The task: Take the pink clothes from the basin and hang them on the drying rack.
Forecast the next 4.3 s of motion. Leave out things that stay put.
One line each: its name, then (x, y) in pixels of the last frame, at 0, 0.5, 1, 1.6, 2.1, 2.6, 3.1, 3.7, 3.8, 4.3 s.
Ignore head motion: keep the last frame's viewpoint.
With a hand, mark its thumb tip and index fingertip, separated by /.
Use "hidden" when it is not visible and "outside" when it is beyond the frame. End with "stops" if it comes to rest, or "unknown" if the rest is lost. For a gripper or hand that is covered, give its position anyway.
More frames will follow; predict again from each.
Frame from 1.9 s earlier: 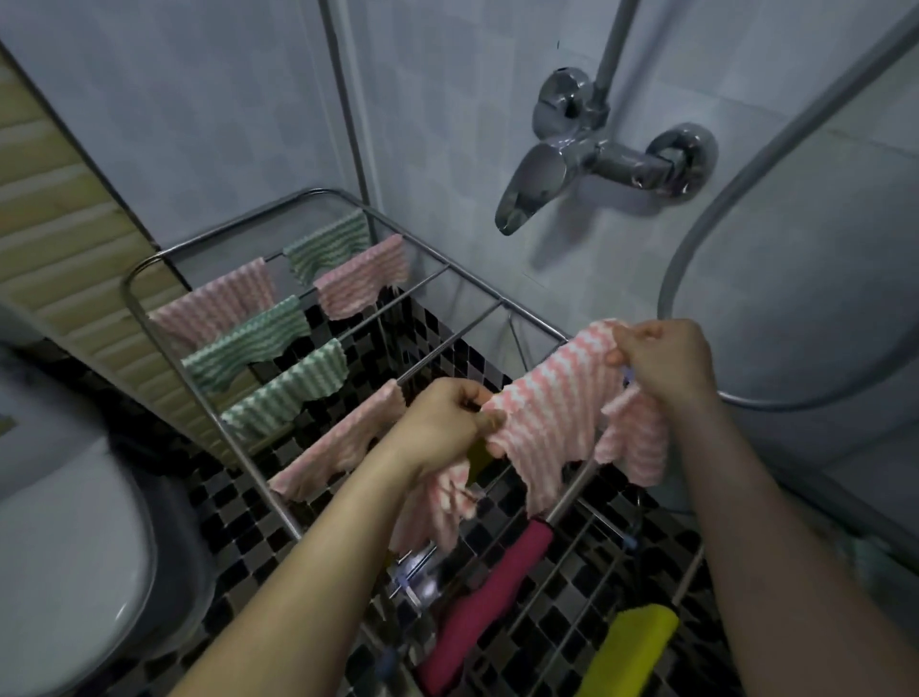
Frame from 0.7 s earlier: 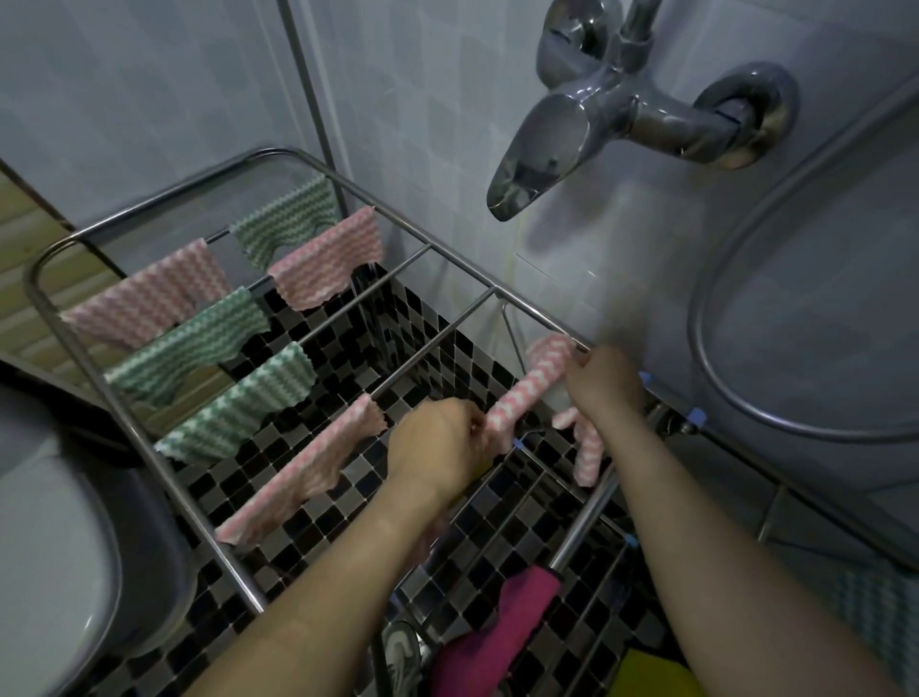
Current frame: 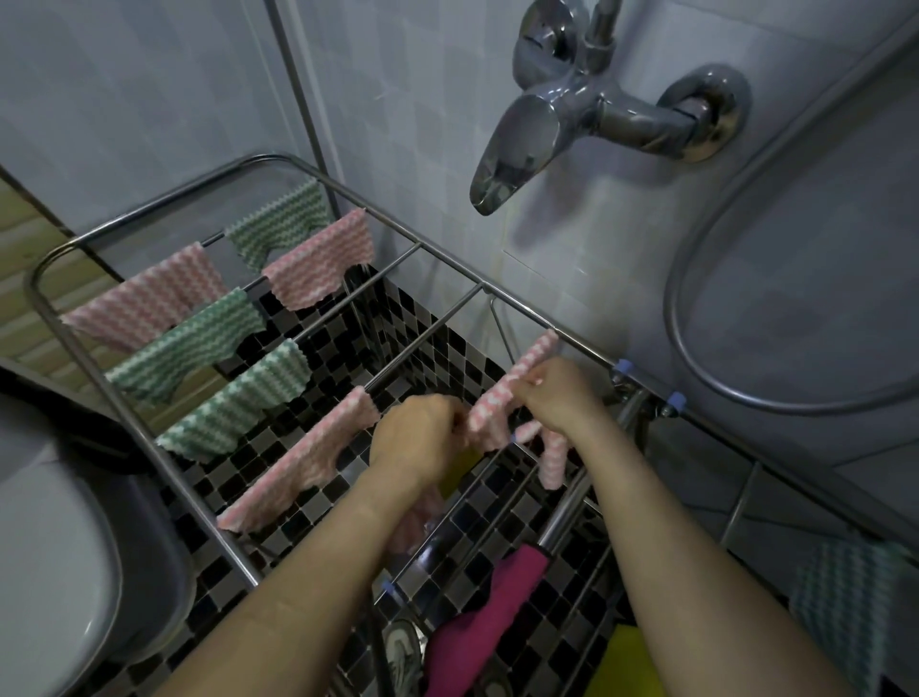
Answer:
pink and white striped cloth: (510, 391) (483, 398) (455, 405) stops
pink and white striped cloth: (549, 453) (567, 490) (614, 544) (465, 568) (256, 411) (286, 339) (354, 282) (374, 301) (378, 297) (365, 295)
pink and white striped cloth: (418, 520) (464, 560) (425, 619) (270, 638) (106, 456) (166, 363) (251, 356) (281, 368) (287, 369) (276, 366)
left hand: (472, 425)/(473, 413) (554, 452)/(561, 424) (548, 481)/(568, 494) (423, 487)/(484, 482) (268, 332)/(294, 314) (257, 259)/(275, 253) (303, 276)/(312, 277) (330, 296)/(329, 300) (338, 304)/(334, 308) (334, 292)/(320, 299)
right hand: (515, 376)/(518, 376) (576, 450)/(559, 375) (616, 549)/(584, 495) (465, 541)/(431, 497) (288, 371)/(276, 328) (329, 294)/(337, 286) (403, 264)/(397, 247) (406, 244)/(417, 258) (403, 253)/(413, 266) (407, 238)/(417, 257)

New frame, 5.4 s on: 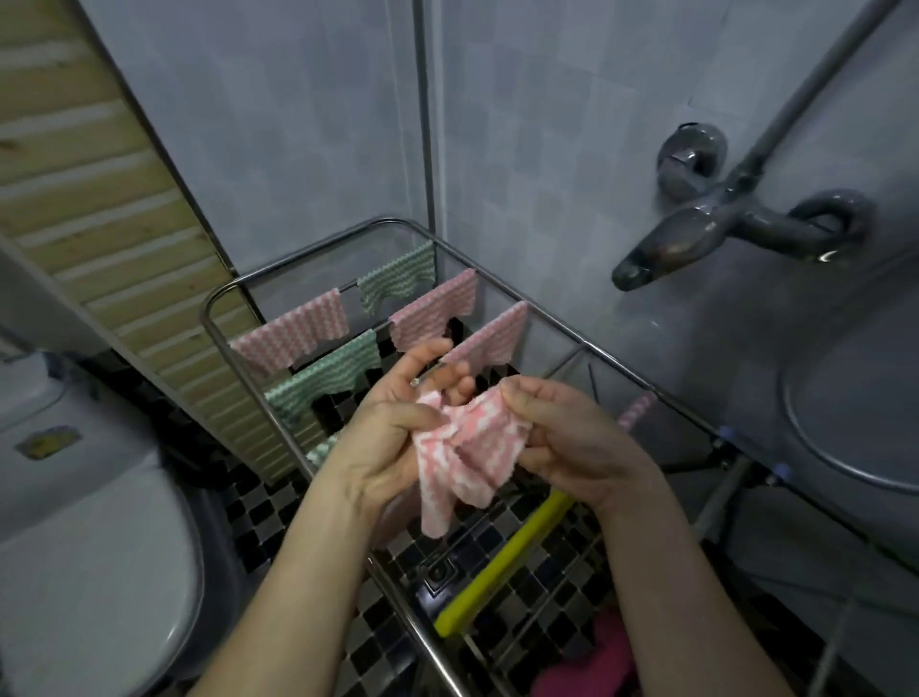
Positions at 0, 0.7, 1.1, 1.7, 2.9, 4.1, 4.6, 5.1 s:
pink and white striped cloth: (467, 450) (571, 528) (723, 553) (694, 516) (680, 511) (711, 487) (711, 487) hidden
left hand: (451, 430)/(458, 348) (620, 518)/(594, 532) (760, 589)/(744, 601) (684, 511)/(697, 514) (690, 569)/(685, 547) outside/(547, 681) outside unknown
right hand: (491, 383)/(476, 406) (654, 568)/(639, 541) (873, 524)/(865, 522) (775, 467)/(778, 454) (701, 516)/(698, 487) (628, 664)/(581, 607) outside unknown

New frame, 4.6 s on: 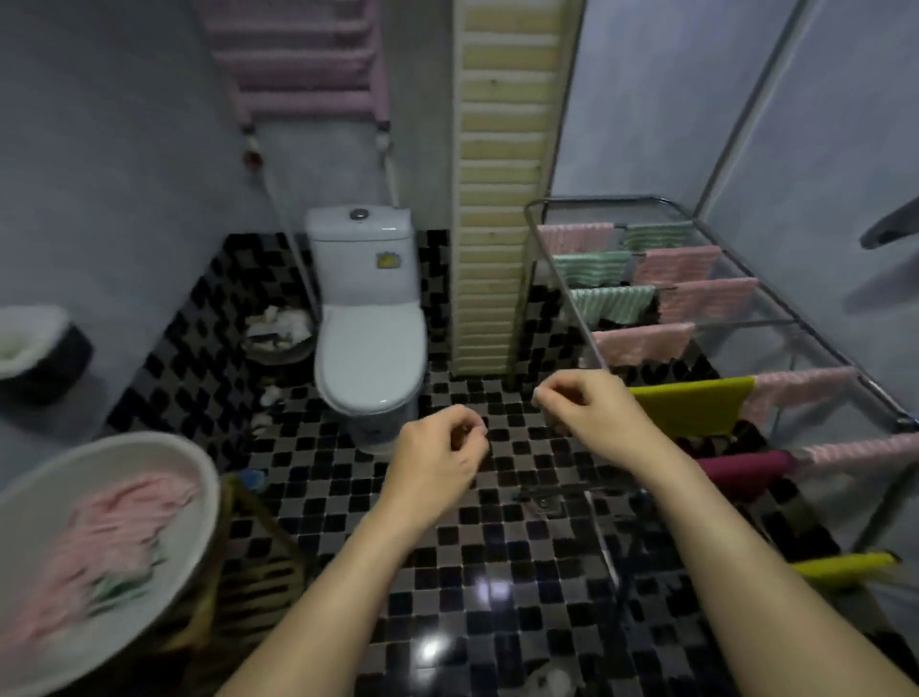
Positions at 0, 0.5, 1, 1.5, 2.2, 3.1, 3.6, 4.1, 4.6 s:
pink and white striped cloth: (101, 553) (101, 553) (101, 553) (98, 557) (43, 586) (2, 549) (10, 521) (165, 495) (382, 559)
pink and white striped cloth: hidden hidden hidden hidden (81, 546) (19, 533) (35, 512) (188, 483) (438, 621)
pink and white striped cloth: hidden hidden hidden hidden hidden outside outside (52, 615) (260, 651)
left hand: (489, 427)/(500, 434) (60, 561)/(94, 535) (3, 612)/(17, 591) (75, 578)/(86, 571) outside outside outside (89, 479)/(97, 449) (338, 518)/(299, 511)
right hand: (539, 389)/(536, 408) (191, 459)/(188, 474) (73, 511)/(86, 508) (103, 543)/(105, 540) (39, 547)/(23, 546) outside outside (125, 427)/(133, 424) (397, 514)/(379, 520)

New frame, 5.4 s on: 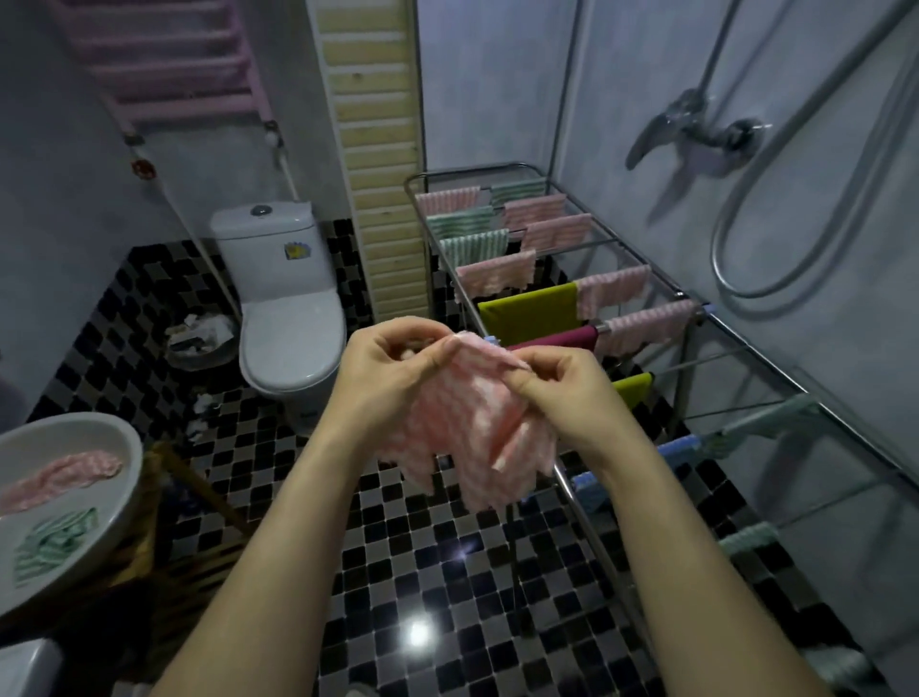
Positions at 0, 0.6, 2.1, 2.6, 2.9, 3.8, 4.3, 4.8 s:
pink and white striped cloth: (471, 420) (557, 361) (702, 343) (695, 369) (696, 365) hidden hidden (745, 368)
pink and white striped cloth: (523, 448) (624, 355) (776, 391) (756, 402) (745, 375) (747, 321) (685, 323) (763, 377)
pink and white striped cloth: (409, 453) (488, 393) (641, 375) (641, 393) (644, 393) (672, 367) (612, 349) (608, 412)
left hand: (460, 339)/(462, 342) (575, 298)/(573, 303) (678, 313)/(669, 322) (671, 365)/(664, 369) (667, 354)/(661, 360) (734, 319)/(723, 321) (683, 263)/(684, 278) (709, 323)/(701, 343)
right hand: (500, 373)/(485, 366) (573, 302)/(568, 295) (754, 310)/(754, 323) (729, 350)/(735, 361) (736, 337)/(740, 350) (754, 289)/(734, 291) (701, 329)/(692, 308) (876, 370)/(853, 364)

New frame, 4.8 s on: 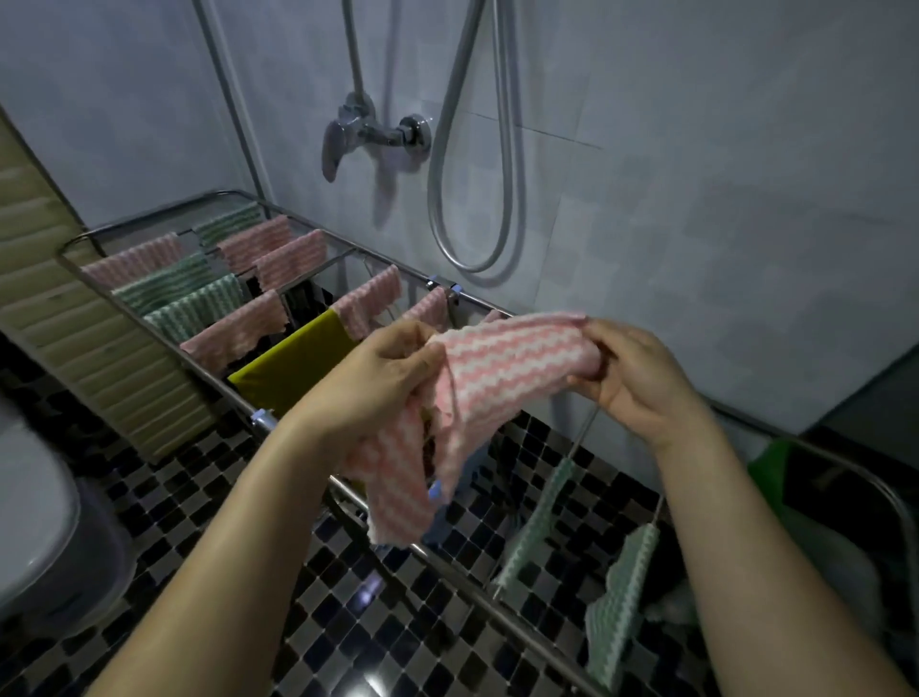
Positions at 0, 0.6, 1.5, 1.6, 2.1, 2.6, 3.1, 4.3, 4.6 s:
pink and white striped cloth: (503, 374) (644, 425) (596, 407) (595, 409) (594, 419) (607, 409) (622, 402) stops
pink and white striped cloth: (392, 474) (578, 490) (560, 489) (559, 488) (567, 491) (578, 463) (571, 446) (596, 511) (595, 527)
green and white striped cloth: (534, 527) (534, 527) (534, 527) (534, 527) (534, 527) (534, 527) (534, 527) (511, 526) (517, 524)
left hand: (442, 342)/(445, 361) (597, 430)/(605, 431) (579, 427)/(572, 439) (572, 423)/(569, 439) (589, 426)/(570, 448) (591, 410)/(599, 409) (546, 404)/(547, 379) (516, 564)/(509, 546) (516, 580)/(514, 563)
right hand: (572, 324)/(557, 327) (654, 365)/(655, 378) (612, 374)/(607, 390) (614, 372)/(610, 383) (601, 392)/(598, 380) (601, 378)/(585, 382) (571, 422)/(550, 422) (564, 473)/(567, 482) (565, 488)/(569, 495)

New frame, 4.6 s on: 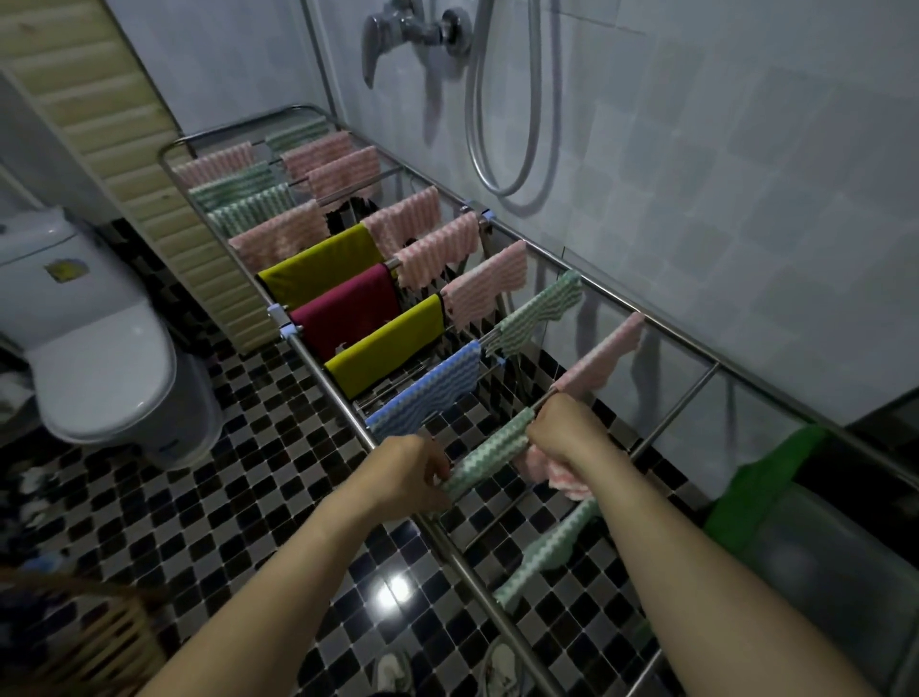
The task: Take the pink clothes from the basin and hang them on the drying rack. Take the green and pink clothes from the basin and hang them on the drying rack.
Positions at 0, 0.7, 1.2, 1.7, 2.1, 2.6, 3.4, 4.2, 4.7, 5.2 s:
pink and white striped cloth: (553, 470) (547, 453) (532, 454) (605, 511) (735, 471) (763, 414) (684, 416) (681, 411) (680, 411) (667, 432)
left hand: (446, 493)/(448, 478) (444, 488)/(444, 477) (506, 405)/(519, 426) (656, 428)/(608, 417) (830, 391)/(843, 382) (728, 442)/(715, 447) (660, 434)/(656, 428) (659, 436)/(647, 434) (653, 443)/(654, 429) (643, 438)/(639, 429)
right hand: (531, 426)/(535, 434) (548, 410)/(536, 417) (562, 419)/(545, 384) (654, 479)/(642, 392) (796, 429)/(791, 352) (825, 363)/(833, 366) (725, 369)/(724, 384) (705, 370)/(707, 383) (705, 381)/(706, 398) (697, 380)/(694, 371)

